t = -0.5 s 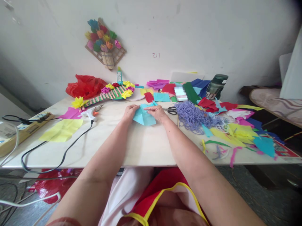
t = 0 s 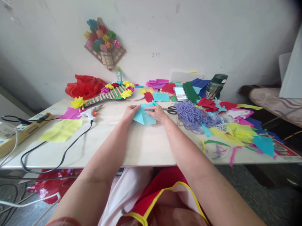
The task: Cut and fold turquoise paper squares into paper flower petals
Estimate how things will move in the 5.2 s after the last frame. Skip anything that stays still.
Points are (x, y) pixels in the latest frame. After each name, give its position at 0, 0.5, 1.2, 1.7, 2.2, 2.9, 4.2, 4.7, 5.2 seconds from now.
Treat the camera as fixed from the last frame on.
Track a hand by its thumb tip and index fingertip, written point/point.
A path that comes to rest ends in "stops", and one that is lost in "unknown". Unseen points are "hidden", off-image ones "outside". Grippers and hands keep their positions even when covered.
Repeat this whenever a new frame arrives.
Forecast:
folded turquoise paper square: (144, 116) (145, 117) (146, 117) (146, 118) (146, 119) (146, 119) (145, 118) (146, 112) (149, 108)
left hand: (141, 106)/(138, 111) (143, 106)/(141, 110) (145, 107)/(140, 112) (146, 108)/(142, 111) (145, 107)/(140, 111) (146, 107)/(143, 110) (143, 105)/(141, 108) (144, 99)/(138, 105) (148, 95)/(143, 101)
right hand: (147, 113)/(142, 110) (147, 106)/(146, 109) (145, 108)/(148, 112) (146, 108)/(149, 113) stops

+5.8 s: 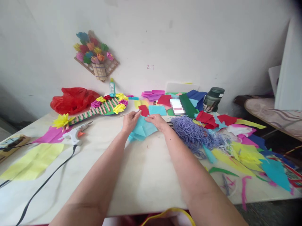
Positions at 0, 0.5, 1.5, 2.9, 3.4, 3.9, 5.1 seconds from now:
folded turquoise paper square: (143, 127) (143, 123) (140, 120) (141, 124) stops
left hand: (140, 112)/(138, 118) (137, 110)/(134, 118) (135, 113)/(133, 116) (137, 121)/(136, 120) (137, 120)/(136, 119) (136, 119)/(136, 118) (137, 118)/(138, 114)
right hand: (145, 119)/(146, 122) (150, 111)/(146, 117) (146, 120)/(149, 119) (147, 120)/(149, 121) (148, 120)/(149, 121) (148, 119)/(147, 117) (146, 119)/(145, 114)

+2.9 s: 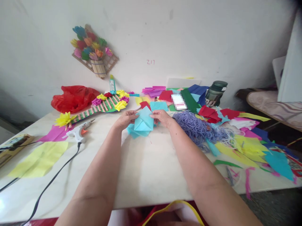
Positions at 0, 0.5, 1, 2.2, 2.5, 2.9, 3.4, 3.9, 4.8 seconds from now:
left hand: (140, 117)/(138, 116) (139, 116)/(138, 115) (139, 115)/(138, 114) (139, 114)/(140, 110) (140, 114)/(141, 111) (140, 115)/(139, 115) (141, 115)/(141, 113) (143, 114)/(141, 116) (145, 114)/(143, 116)
right hand: (149, 116)/(152, 117) (150, 116)/(151, 116) (151, 115)/(149, 113) (149, 115)/(147, 110) (148, 114)/(146, 110) (148, 115)/(148, 113) (148, 115)/(150, 115) stops

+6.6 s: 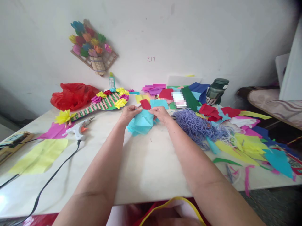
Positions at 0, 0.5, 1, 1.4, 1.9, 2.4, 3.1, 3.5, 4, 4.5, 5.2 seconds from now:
folded turquoise paper square: (144, 118) (145, 114) (145, 114) (144, 115) (144, 115) (142, 113) (139, 112) (140, 112) (141, 112) (141, 112) (143, 112)
left hand: (143, 109)/(140, 112) (142, 112)/(142, 104) (141, 112)/(142, 108) (141, 113)/(141, 109) (142, 114)/(142, 109) (139, 112)/(138, 108) (138, 113)/(138, 108) (140, 115)/(140, 109) (140, 118)/(143, 109) (142, 114)/(143, 110) (140, 111)/(140, 108)
right hand: (148, 110)/(149, 113) (150, 106)/(151, 109) (149, 110)/(147, 105) (147, 111)/(146, 109) (146, 113)/(145, 111) (149, 114)/(143, 109) (145, 116)/(137, 112) (142, 118)/(140, 116) (142, 116)/(143, 115) (142, 115)/(145, 115) (150, 106)/(149, 107)

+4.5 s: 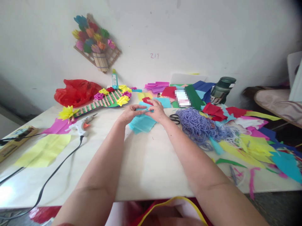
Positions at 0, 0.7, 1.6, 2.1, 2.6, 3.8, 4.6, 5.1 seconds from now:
left hand: (145, 112)/(146, 107) (142, 108)/(142, 106) (142, 107)/(141, 104) (145, 110)/(142, 97) (143, 108)/(144, 102) (144, 110)/(144, 110) (144, 108)/(142, 109) (147, 110)/(143, 111)
right hand: (145, 113)/(147, 113) (153, 104)/(152, 105) (147, 110)/(150, 109) (146, 109)/(149, 109) (146, 110)/(149, 110) (147, 106)/(148, 110) (146, 107)/(149, 110) (145, 110)/(147, 111)

